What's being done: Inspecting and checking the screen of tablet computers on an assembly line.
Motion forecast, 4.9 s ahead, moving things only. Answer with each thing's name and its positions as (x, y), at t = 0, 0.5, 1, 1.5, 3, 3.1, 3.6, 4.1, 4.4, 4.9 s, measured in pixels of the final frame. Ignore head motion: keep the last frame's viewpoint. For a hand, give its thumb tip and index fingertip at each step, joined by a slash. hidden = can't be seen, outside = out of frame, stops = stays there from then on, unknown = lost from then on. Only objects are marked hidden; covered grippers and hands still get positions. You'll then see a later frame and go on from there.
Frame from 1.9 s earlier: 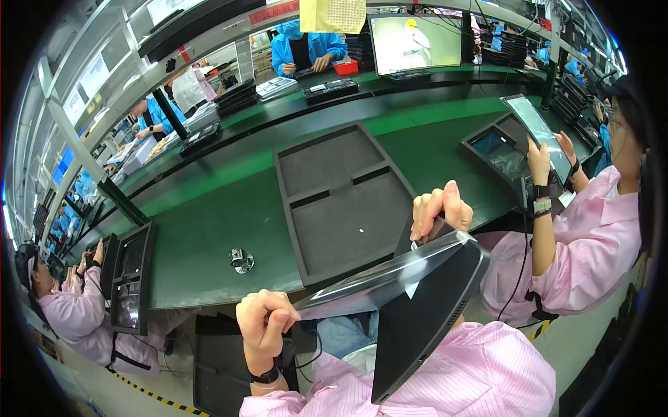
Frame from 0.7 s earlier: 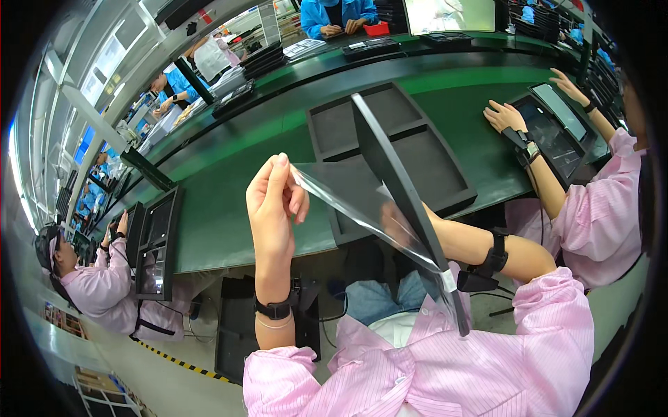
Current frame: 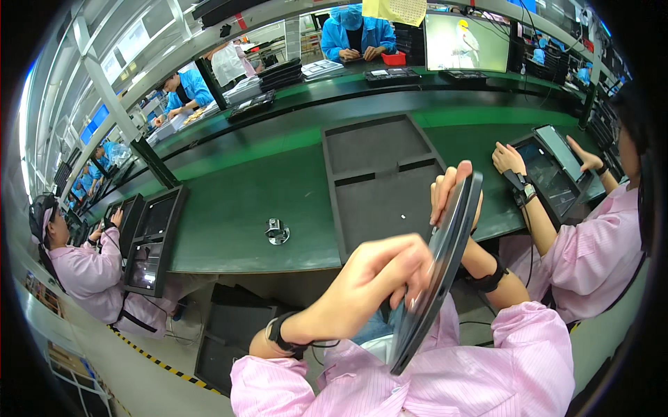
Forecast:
gray tablet with clear protective film: (441, 266) (399, 237) (405, 198) (339, 194) (356, 233) (359, 233) (358, 238) (356, 219) (323, 217) (317, 276)
left hand: (417, 239)/(426, 277) (406, 176)/(406, 195) (359, 248)/(322, 183) (221, 183)/(274, 186) (275, 127)/(306, 166) (275, 128)/(304, 165) (281, 141)/(298, 169) (344, 206)/(339, 204) (351, 210)/(348, 211) (282, 177)/(285, 177)
right hand: (463, 173)/(447, 200) (453, 159)/(439, 193) (431, 137)/(439, 160) (397, 230)/(394, 190) (407, 181)/(401, 189) (407, 181)/(401, 190) (413, 179)/(406, 186) (415, 176)/(407, 177) (413, 179)/(404, 181) (412, 149)/(395, 156)

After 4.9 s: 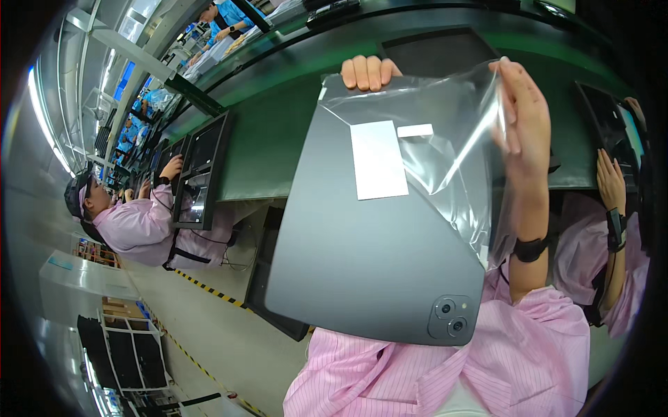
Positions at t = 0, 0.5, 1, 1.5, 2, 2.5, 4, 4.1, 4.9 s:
gray tablet with clear protective film: (386, 208) (392, 193) (368, 200) (372, 202) (378, 207) (380, 205) (358, 210) (358, 210) (342, 226)
black two-compartment foam tray: (449, 63) (449, 63) (449, 63) (449, 63) (449, 63) (449, 63) (449, 63) (449, 63) (474, 145)
left hand: (343, 87)/(347, 87) (288, 63)/(314, 91) (272, 112)/(278, 107) unknown
right hand: (510, 65)/(489, 71) (568, 100)/(552, 88) (446, 311)/(454, 270) (481, 265)/(495, 221) (464, 246)/(464, 221) (476, 263)/(445, 252) (459, 222)/(464, 217) (458, 221)/(464, 216) (501, 256)/(505, 236)

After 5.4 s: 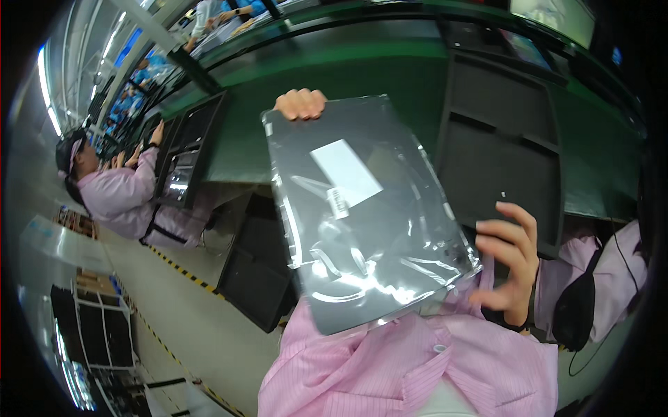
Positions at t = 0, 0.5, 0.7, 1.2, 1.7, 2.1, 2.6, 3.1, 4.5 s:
gray tablet with clear protective film: (365, 214) (369, 219) (444, 158) (444, 204) (386, 211) (243, 229) (227, 244) (240, 234) (484, 160)
left hand: (278, 120)/(288, 120) (241, 144)/(273, 142) (269, 130)/(303, 112) (317, 219)/(339, 199) (279, 257)/(299, 244) (225, 284)/(231, 266) (218, 291)/(219, 276) (226, 288)/(226, 270) (441, 215)/(408, 151)
right hand: (459, 294)/(476, 242) (442, 256)/(439, 240) (524, 184)/(520, 177) (539, 148)/(517, 142) (478, 106)/(455, 121) (343, 146)/(327, 113) (335, 139)/(330, 130) (333, 143)/(326, 130) (551, 148)/(547, 139)

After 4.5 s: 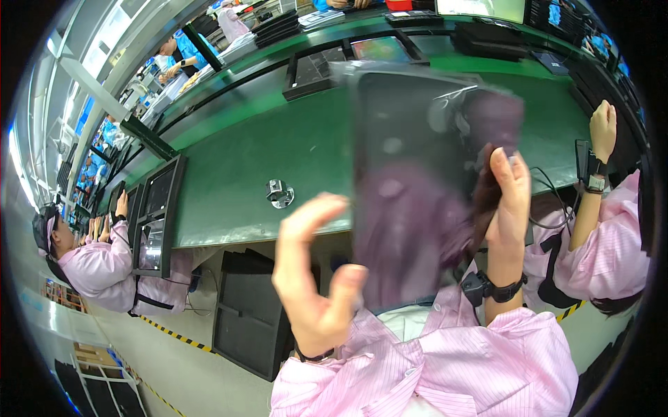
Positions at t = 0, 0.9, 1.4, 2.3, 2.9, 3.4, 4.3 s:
gray tablet with clear protective film: (423, 182) (313, 255) (394, 228) (369, 254) (328, 252) (312, 260) (379, 142)
left hand: (367, 266)/(333, 206) (196, 329)/(262, 275) (243, 220)/(257, 177) (240, 238)/(305, 233) (204, 271)/(248, 259) (211, 267)/(254, 250) (247, 179)/(266, 152)
right hand: (491, 150)/(486, 141) (415, 333)/(418, 265) (434, 316)/(453, 281) (435, 250)/(433, 252) (366, 297)/(364, 294) (358, 276)/(346, 276) (414, 212)/(421, 186)

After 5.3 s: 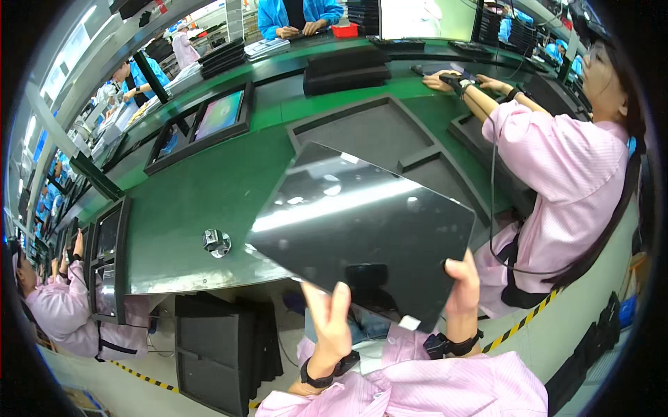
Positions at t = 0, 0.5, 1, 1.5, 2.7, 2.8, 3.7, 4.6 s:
gray tablet with clear protective film: (363, 231) (427, 239) (415, 239) (411, 242) (387, 245) (378, 252) (366, 247) (366, 247)
left hand: (310, 283)/(292, 253) (372, 301)/(326, 262) (350, 309)/(323, 266) (272, 280)/(261, 257) (314, 285)/(301, 245) (317, 299)/(303, 262) (300, 235)/(302, 225) (290, 218)/(298, 214)
right hand: (449, 263)/(440, 228) (503, 210)/(488, 209) (504, 216)/(490, 210) (505, 242)/(501, 226) (460, 218)/(455, 207) (443, 221)/(443, 207) (443, 235)/(442, 232) (446, 250)/(441, 249)

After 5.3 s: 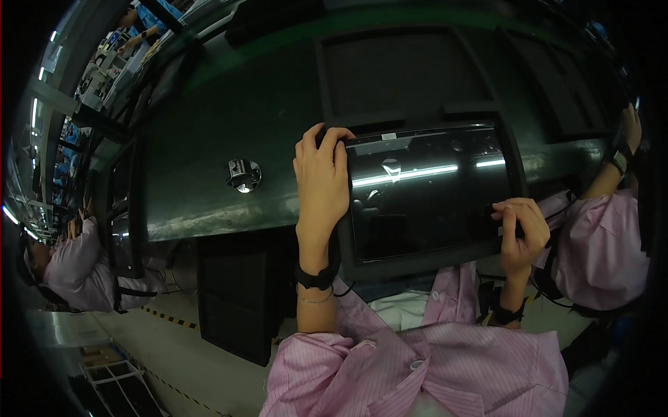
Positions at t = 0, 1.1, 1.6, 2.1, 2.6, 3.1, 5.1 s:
right hand: (507, 206)/(502, 209) (400, 267)/(384, 247) (405, 216)/(381, 188) (375, 188)/(360, 145) (506, 129)/(499, 114) (544, 198)/(531, 190) (511, 208)/(492, 191)

